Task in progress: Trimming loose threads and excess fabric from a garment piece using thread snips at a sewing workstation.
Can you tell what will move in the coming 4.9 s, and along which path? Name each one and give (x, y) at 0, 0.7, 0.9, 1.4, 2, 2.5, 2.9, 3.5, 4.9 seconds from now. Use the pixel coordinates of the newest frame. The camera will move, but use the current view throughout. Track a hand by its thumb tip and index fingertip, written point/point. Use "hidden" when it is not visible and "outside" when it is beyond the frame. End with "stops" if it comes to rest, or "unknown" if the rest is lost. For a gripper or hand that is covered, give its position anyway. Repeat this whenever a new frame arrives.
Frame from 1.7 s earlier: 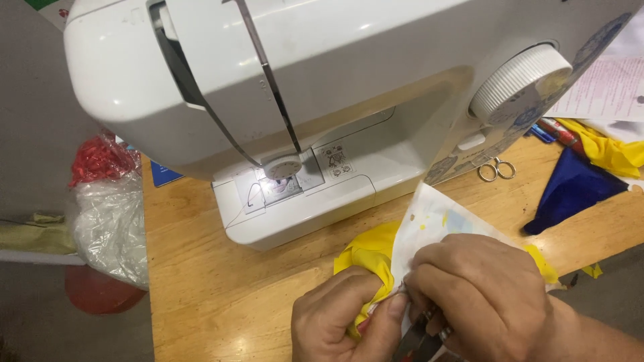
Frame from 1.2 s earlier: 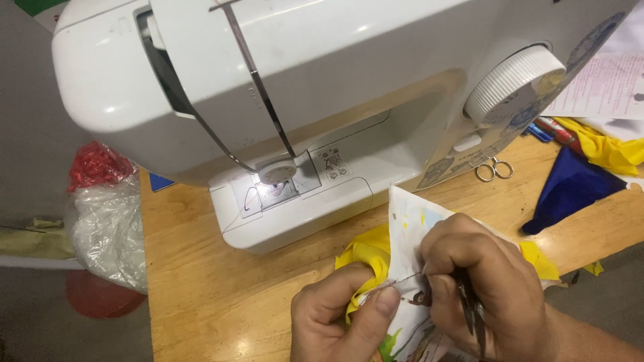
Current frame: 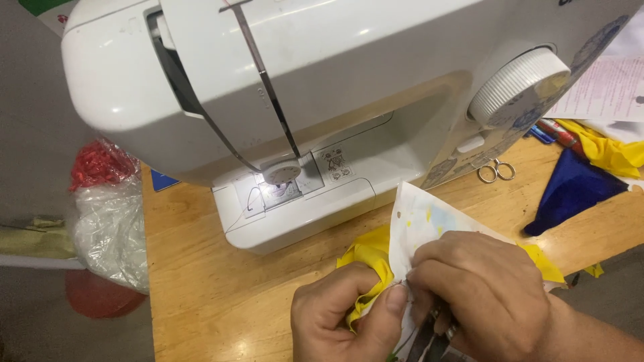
yellow and blue fabric piece with printed paper backing: (402, 265) (409, 269) (414, 269) (405, 266) (407, 261) (408, 288) (394, 278) (384, 288) (406, 286)
black thread snips: (433, 337) (454, 325) (471, 315) (472, 318) (445, 334) (465, 269) (487, 256) (425, 304) (471, 189)
left hand: (402, 288)/(382, 312) (402, 276)/(385, 317) (404, 276)/(388, 317) (395, 274)/(380, 315) (405, 274)/(393, 309) (389, 259)/(375, 290) (357, 247)/(352, 276) (367, 254)/(363, 286) (371, 256)/(371, 287)
right hand: (420, 288)/(417, 277) (424, 286)/(430, 277) (434, 287)/(436, 282) (424, 296)/(416, 263) (428, 288)/(424, 276) (427, 271)/(437, 283) (434, 260)/(422, 250) (404, 262)/(398, 263) (428, 272)/(432, 141)

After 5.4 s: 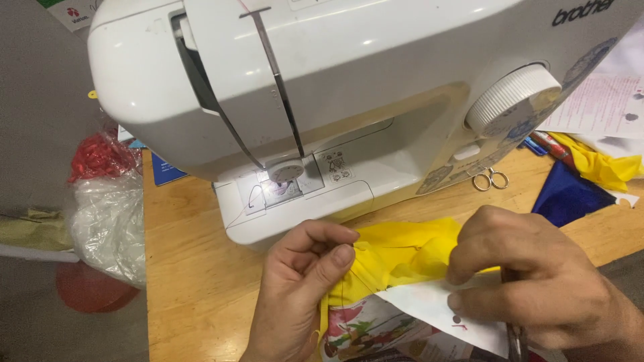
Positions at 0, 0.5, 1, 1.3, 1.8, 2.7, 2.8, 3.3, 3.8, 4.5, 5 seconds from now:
yellow and blue fabric piece with printed paper backing: (408, 282) (407, 288) (406, 296) (406, 294) (410, 295) (405, 308) (401, 305) (411, 305) (419, 312) (403, 301) (402, 333)
black thread snips: (514, 322) hidden hidden hidden hidden outside outside outside (497, 352) (495, 297) (488, 301)
left hand: (354, 255)/(354, 241) (337, 251)/(340, 231) (364, 274)/(369, 232) (348, 267)/(350, 228) (381, 285)/(385, 240) (387, 325)/(388, 324) (393, 318)/(390, 321) (378, 308)/(382, 320) (392, 302)/(399, 290) (360, 292)/(370, 268) (387, 344)/(371, 356)
right hand: (484, 300)/(456, 306) (462, 342)/(459, 336) (434, 344)/(452, 350) (432, 349)/(427, 338) (430, 347)/(446, 351) outside/(433, 340) outside/(408, 323) (439, 355)/(414, 334) (481, 263)/(404, 260) (430, 323)/(460, 308) (439, 341)/(415, 292)

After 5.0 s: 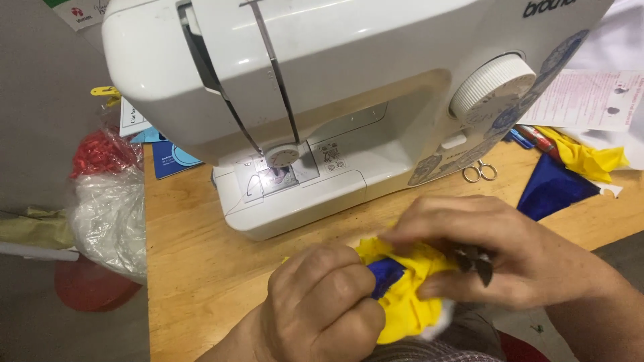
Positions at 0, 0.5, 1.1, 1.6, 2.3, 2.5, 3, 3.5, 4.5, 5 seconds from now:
yellow and blue fabric piece with printed paper backing: (394, 290) (408, 283) (394, 286) (395, 289) (395, 306) (396, 298) (389, 270) (392, 260) stops
black thread snips: (473, 259) (598, 272) (466, 254) (470, 264) (481, 250) (474, 272) (464, 212) (458, 233) (448, 271) (464, 272)
left hand: (380, 296)/(366, 310) (375, 284)/(370, 315) (366, 279)/(369, 318) (371, 287)/(373, 316) (384, 293)/(385, 292) (370, 310)/(363, 300) (358, 235)/(341, 229) (361, 236)/(342, 204) (376, 247)/(341, 205) (376, 243)/(355, 205)
right hand: (428, 297)/(407, 256) (486, 313)/(480, 303) (407, 295)/(423, 289) (416, 273)/(402, 276) (441, 288)/(440, 299) (446, 300)/(445, 310) (427, 267)/(374, 187) (450, 228)/(450, 221) (419, 239)/(417, 235) (430, 251)/(426, 255)

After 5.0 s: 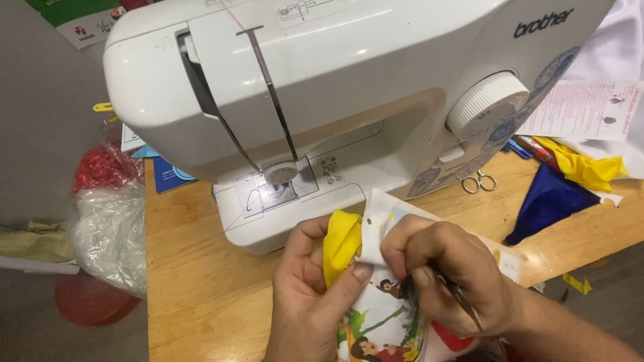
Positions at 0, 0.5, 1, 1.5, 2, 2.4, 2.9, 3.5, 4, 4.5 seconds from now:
yellow and blue fabric piece with printed paper backing: (384, 282) (373, 273) (372, 280) (372, 283) (364, 291) (378, 293) (377, 277) (384, 273) (379, 287) (378, 293)
black thread snips: (455, 294) (476, 286) (416, 291) (455, 291) (430, 316) (438, 317) (464, 211) (467, 200) (413, 267) (419, 267)
left hand: (368, 263)/(348, 224) (341, 256)/(322, 212) (348, 258)/(329, 216) (352, 263)/(340, 216) (354, 263)/(339, 216) (364, 268)/(352, 227) (329, 258)/(315, 190) (338, 254)/(322, 184) (350, 269)/(326, 188) (353, 271)/(325, 192)
right hand: (420, 272)/(418, 275) (402, 272)/(398, 230) (393, 256)/(386, 250) (412, 274)/(401, 281) (400, 305)/(391, 292) (424, 325)/(400, 292) (424, 256)/(405, 201) (454, 239)/(442, 159) (417, 275)/(399, 240) (421, 264)/(386, 250)

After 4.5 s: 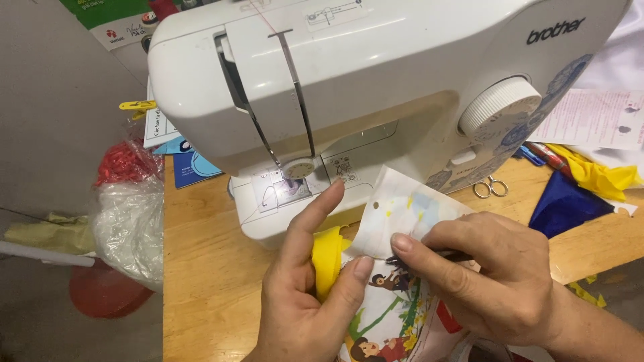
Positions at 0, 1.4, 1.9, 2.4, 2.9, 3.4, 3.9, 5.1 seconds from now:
yellow and blue fabric piece with printed paper backing: (390, 282) (395, 268) (382, 288) (402, 271) (389, 277) (385, 274) (389, 259) (400, 254)
black thread snips: (431, 258) (460, 219) (505, 340) (505, 340) (506, 339) (482, 308) (471, 289) (463, 287)
left hand: (367, 261)/(342, 186) (373, 255)/(326, 159) (395, 311)/(402, 305) (356, 296)/(358, 309) (361, 292)/(361, 315) (377, 312)/(385, 324) (404, 288)/(402, 298) (396, 285)/(398, 290)
right hand: (433, 256)/(399, 242) (404, 248)/(421, 232) (438, 320)/(456, 244) (584, 335)/(561, 317) outside/(435, 319) (420, 308)/(425, 301) (436, 275)/(439, 285) (432, 275)/(413, 262)

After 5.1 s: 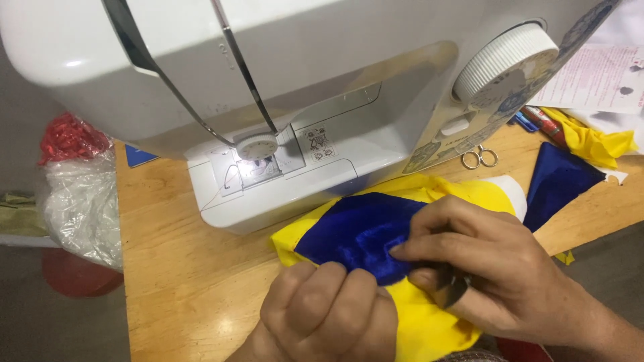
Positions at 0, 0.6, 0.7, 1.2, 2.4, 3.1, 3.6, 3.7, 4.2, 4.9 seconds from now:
yellow and blue fabric piece with printed paper backing: (382, 249) (360, 255) (357, 261) (351, 271) (386, 259) (391, 257) (395, 252) (393, 251) (400, 252) (401, 250)
black thread snips: (455, 288) (400, 274) (403, 275) (374, 271) (441, 333) (475, 311) (435, 338) (429, 326) (487, 314) (436, 337)
left hand: (377, 290)/(379, 294) (303, 298)/(294, 306) (297, 298)/(294, 303) outside/(322, 289) (388, 286)/(364, 250) (389, 283)/(365, 239) (402, 284)/(371, 248) (400, 281)/(375, 249) (397, 279)/(372, 239) (406, 279)/(373, 242)
right hand: (419, 273)/(397, 257) (367, 273)/(362, 254) (367, 274)/(360, 251) (382, 259)/(365, 260) (412, 293)/(413, 287) (431, 288)/(435, 282) (423, 288)/(423, 282) (437, 283)/(429, 288) (451, 274)/(451, 274) (431, 296)/(424, 278)

